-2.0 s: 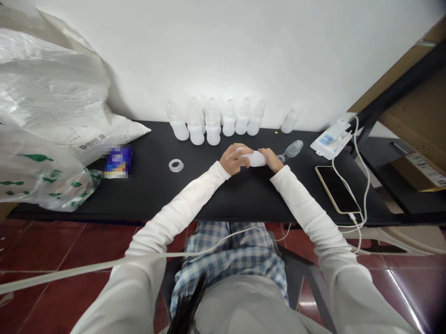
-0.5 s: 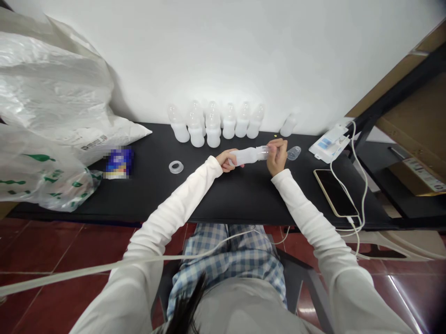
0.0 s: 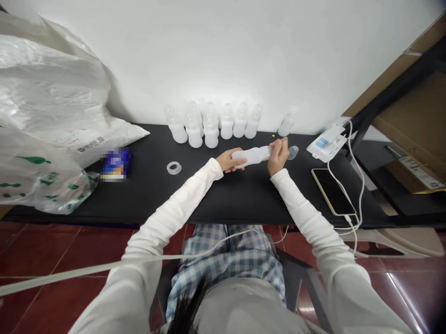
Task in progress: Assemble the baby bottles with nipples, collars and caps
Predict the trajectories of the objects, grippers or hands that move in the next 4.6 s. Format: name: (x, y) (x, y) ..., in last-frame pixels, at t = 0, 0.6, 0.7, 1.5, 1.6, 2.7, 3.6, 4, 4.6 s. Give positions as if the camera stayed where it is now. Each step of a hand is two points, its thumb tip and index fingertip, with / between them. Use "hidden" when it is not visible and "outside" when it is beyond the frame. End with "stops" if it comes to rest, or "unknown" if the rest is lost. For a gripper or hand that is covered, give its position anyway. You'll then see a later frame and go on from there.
white baby bottle with nipple: (248, 157) (244, 153) (243, 155) (237, 142) (234, 137) (227, 132) stops
clear bottle cap: (270, 151) (262, 153) (262, 152) (249, 130) (241, 118) (226, 116) stops
translucent collar ring: (174, 168) (174, 168) (174, 168) (174, 168) (174, 168) hidden (238, 149) (242, 148) (239, 151)
clear silicone nipple: hidden hidden hidden hidden hidden (276, 158) (243, 149) (244, 151) (239, 155)
left hand: (249, 159)/(245, 158) (242, 161)/(240, 148) (244, 163)/(239, 153) (239, 151)/(231, 141) (237, 148)/(229, 138) (192, 167)/(187, 162) (238, 139)/(237, 147) (245, 147)/(242, 147) (241, 149)/(239, 150)
right hand: (280, 140)/(269, 142) (266, 141)/(261, 149) (264, 143)/(260, 149) (269, 145)/(263, 142) (269, 146)/(265, 148) (274, 158)/(273, 157) (244, 149)/(244, 148) (243, 149)/(247, 145) (238, 150)/(241, 149)

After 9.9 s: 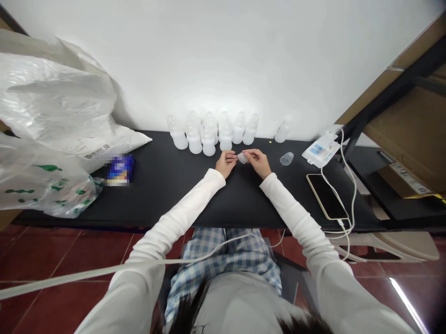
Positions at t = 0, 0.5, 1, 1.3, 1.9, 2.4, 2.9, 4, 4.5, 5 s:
white baby bottle body: (282, 132) (282, 132) (281, 133) (267, 131) (225, 155) (224, 158) (225, 159) (227, 160) (231, 159) (238, 167)
left hand: (236, 162)/(234, 154) (233, 163)/(237, 159) (234, 162)/(237, 159) (240, 159)/(233, 147) (213, 143)/(218, 151) (212, 142)/(217, 153) (215, 143)/(219, 157) (219, 143)/(220, 156) (228, 150)/(227, 155) (236, 166)/(240, 160)
right hand: (245, 153)/(243, 153) (269, 131)/(275, 122) (283, 128)/(283, 123) (270, 133)/(272, 121) (246, 161)/(248, 154) (239, 166)/(242, 155) (242, 166)/(235, 170) (241, 166)/(237, 167) (244, 156)/(242, 156) unknown

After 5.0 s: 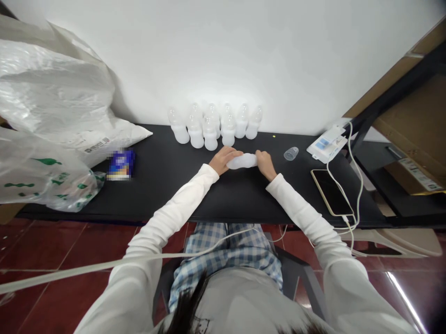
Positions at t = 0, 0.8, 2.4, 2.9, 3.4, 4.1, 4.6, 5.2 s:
translucent collar ring: (253, 154) (261, 155) (254, 156) (256, 140) (247, 128) (243, 126) stops
clear silicone nipple: hidden hidden hidden (261, 136) (254, 128) (244, 119) (244, 119) hidden
white baby bottle body: (242, 161) (246, 157) (238, 155) (243, 148) (243, 138) stops
clear bottle cap: (291, 153) (291, 153) (260, 156) (262, 135) (249, 122) (244, 116) stops
left hand: (239, 160)/(244, 154) (243, 164)/(246, 156) (241, 156)/(233, 148) (243, 161)/(237, 144) (238, 164)/(235, 155) stops

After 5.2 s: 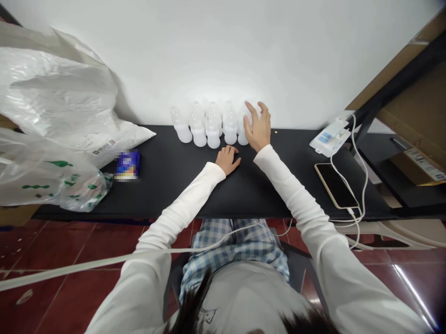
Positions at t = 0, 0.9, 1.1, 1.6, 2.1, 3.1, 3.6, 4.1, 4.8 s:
translucent collar ring: (244, 122) (254, 149) (242, 147) (249, 153) (271, 138) (287, 137) (267, 144) stops
clear silicone nipple: hidden hidden (248, 148) (264, 142) (277, 137) hidden hidden hidden hidden
white baby bottle body: (242, 134) (237, 150) (228, 149) (233, 151) (233, 148) (269, 128) stops
clear bottle cap: (245, 112) (258, 148) (250, 148) (254, 155) (279, 137) (293, 138) (272, 147) stops
left hand: (239, 159)/(237, 153) (232, 142)/(229, 143) (217, 136)/(222, 145) (222, 138)/(224, 146) (223, 137)/(224, 143) (268, 139)/(264, 129) (269, 148)/(268, 147) (265, 143)/(262, 152) (269, 148)/(263, 149)
right hand: (244, 120)/(247, 106) (255, 137)/(257, 146) (245, 149)/(245, 145) (249, 150)/(247, 151) (271, 143)/(273, 134) (298, 127)/(292, 135) (275, 134)/(274, 144) unknown

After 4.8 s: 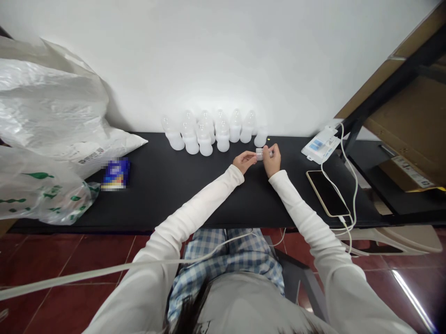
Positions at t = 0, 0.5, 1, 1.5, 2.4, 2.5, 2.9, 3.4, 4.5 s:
translucent collar ring: (259, 154) (255, 156) (253, 156) (250, 156) (247, 157) (246, 158) (244, 156) (246, 155) (248, 160)
clear bottle cap: (267, 153) (264, 155) (262, 155) (258, 156) (256, 157) (255, 157) (279, 155) (280, 155) hidden
left hand: (260, 156)/(255, 157) (256, 159)/(251, 158) (253, 160)/(249, 158) (248, 157)/(245, 158) (246, 155)/(241, 156) (243, 153)/(239, 156) (241, 151)/(240, 154) (248, 153)/(244, 154) (250, 164)/(245, 159)
right hand: (264, 145)/(269, 153) (258, 148)/(267, 155) (254, 153)/(265, 155) (251, 159)/(255, 154) (250, 157)/(253, 154) (250, 158)/(252, 154) (275, 155)/(277, 150) (249, 159)/(251, 154) (262, 157)/(259, 153)

